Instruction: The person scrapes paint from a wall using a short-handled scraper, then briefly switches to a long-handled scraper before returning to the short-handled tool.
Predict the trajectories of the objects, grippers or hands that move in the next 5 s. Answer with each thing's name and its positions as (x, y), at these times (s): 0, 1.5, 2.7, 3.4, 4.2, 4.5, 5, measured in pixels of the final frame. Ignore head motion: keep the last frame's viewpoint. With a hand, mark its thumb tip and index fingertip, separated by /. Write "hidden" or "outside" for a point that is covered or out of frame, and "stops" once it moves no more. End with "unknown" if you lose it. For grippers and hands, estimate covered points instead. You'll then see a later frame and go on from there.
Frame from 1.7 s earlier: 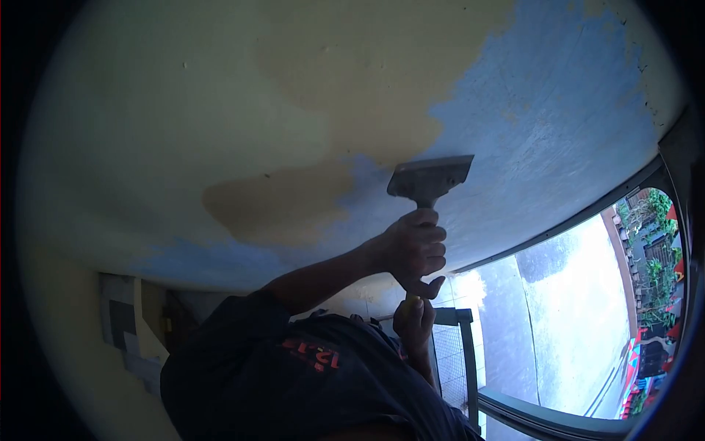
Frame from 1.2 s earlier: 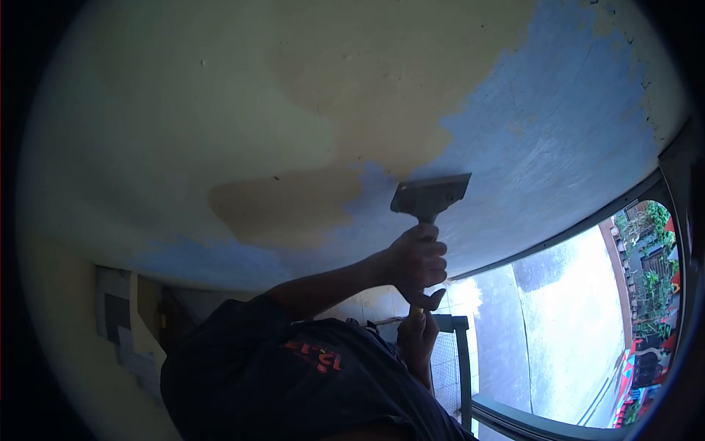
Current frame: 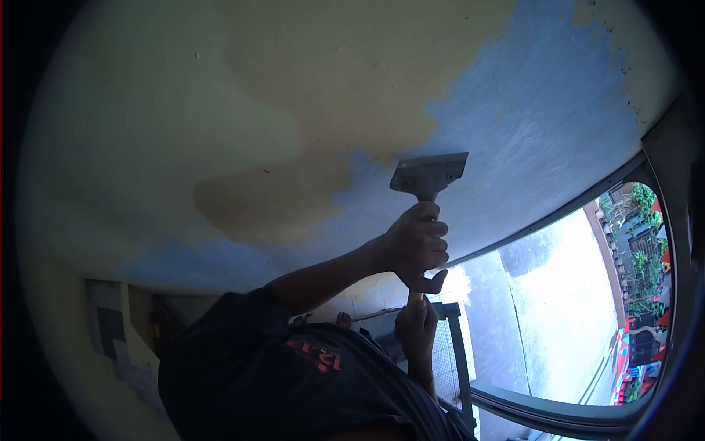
metal paint scraper with yellow handle: (427, 181) (454, 159) (492, 116) (527, 69) (537, 75) (541, 69) (569, 41)
left hand: (439, 273)/(426, 259) (468, 260)/(451, 247) (516, 242)/(493, 227) (556, 217)/(530, 202) (570, 220)/(544, 203) (569, 217)/(545, 198) (603, 202)/(577, 183)
right hand: (425, 296)/(406, 308) (452, 290)/(432, 303) (484, 296)/(482, 262) (520, 290)/(515, 247) (531, 292)/(526, 247) (528, 292)/(527, 246) (566, 295)/(559, 242)

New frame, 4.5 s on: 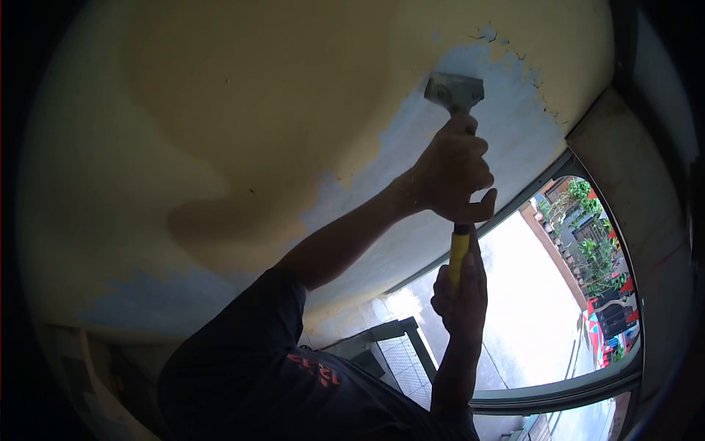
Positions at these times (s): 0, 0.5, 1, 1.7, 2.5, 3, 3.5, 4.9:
metal paint scraper with yellow handle: (457, 97) (477, 75) (469, 79) (467, 79) (472, 63) (471, 60) (441, 103) (477, 48)
left hand: (489, 193)/(469, 185) (512, 176)/(491, 169) (500, 183)/(481, 172) (495, 185)/(475, 172) (507, 176)/(484, 160) (506, 175)/(484, 162) (468, 213)/(452, 199) (510, 173)/(486, 153)
right hand: (472, 254)/(463, 226) (501, 246)/(487, 215) (483, 241)/(469, 215) (478, 244)/(463, 221) (486, 236)/(472, 211) (485, 240)/(470, 215) (453, 263)/(441, 236) (494, 229)/(481, 201)

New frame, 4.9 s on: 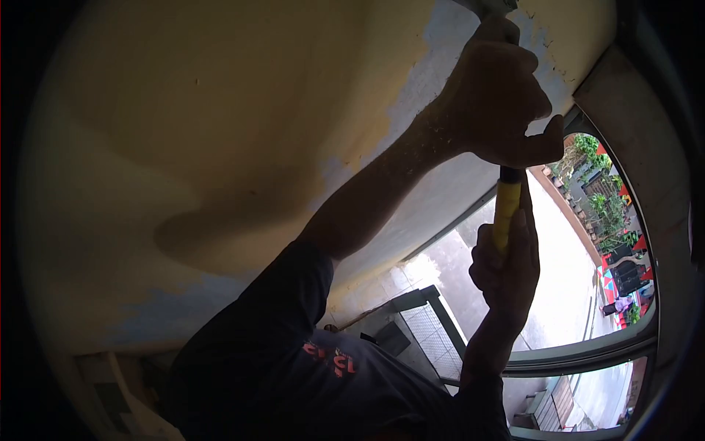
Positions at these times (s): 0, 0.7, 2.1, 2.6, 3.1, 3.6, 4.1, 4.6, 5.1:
metal paint scraper with yellow handle: (491, 7) (453, 81) (456, 61) (445, 84) (467, 40) (478, 16) (463, 29) (417, 144) (414, 131)
left hand: (541, 146)/(512, 124) (490, 197)/(470, 180) (497, 184)/(471, 170) (493, 199)/(469, 183) (516, 165)/(492, 148) (536, 153)/(508, 130) (522, 168)/(487, 149) (442, 235)/(426, 225) (441, 230)/(423, 219)
right hand: (527, 209)/(507, 175) (475, 243)/(462, 228) (479, 242)/(462, 218) (482, 248)/(466, 224) (495, 227)/(480, 198) (521, 221)/(503, 193) (503, 229)/(486, 196) (415, 277)/(422, 255) (411, 277)/(419, 251)

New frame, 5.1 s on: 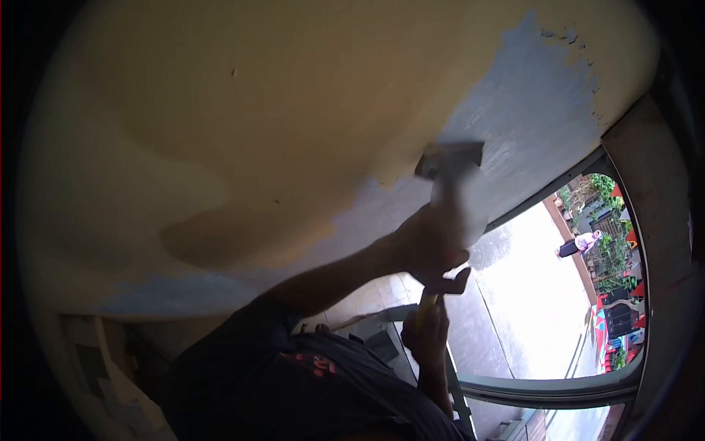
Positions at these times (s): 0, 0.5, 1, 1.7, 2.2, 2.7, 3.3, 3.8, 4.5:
metal paint scraper with yellow handle: (449, 162) (454, 172) (469, 154) (457, 174) (434, 184) (445, 181) (461, 150) (442, 182) (448, 172)
left hand: (461, 272)/(443, 257) (460, 265)/(446, 255) (478, 262)/(461, 249) (476, 270)/(453, 256) (448, 275)/(429, 265) (461, 272)/(445, 261) (473, 261)/(457, 249) (457, 275)/(439, 266) (463, 273)/(444, 260)
right hand: (420, 311)/(431, 285) (440, 298)/(421, 289) (445, 296)/(429, 290) (441, 300)/(438, 282) (408, 307)/(414, 291) (434, 302)/(431, 288) (431, 313)/(436, 290) (420, 320)/(431, 297) (422, 311)/(427, 292)

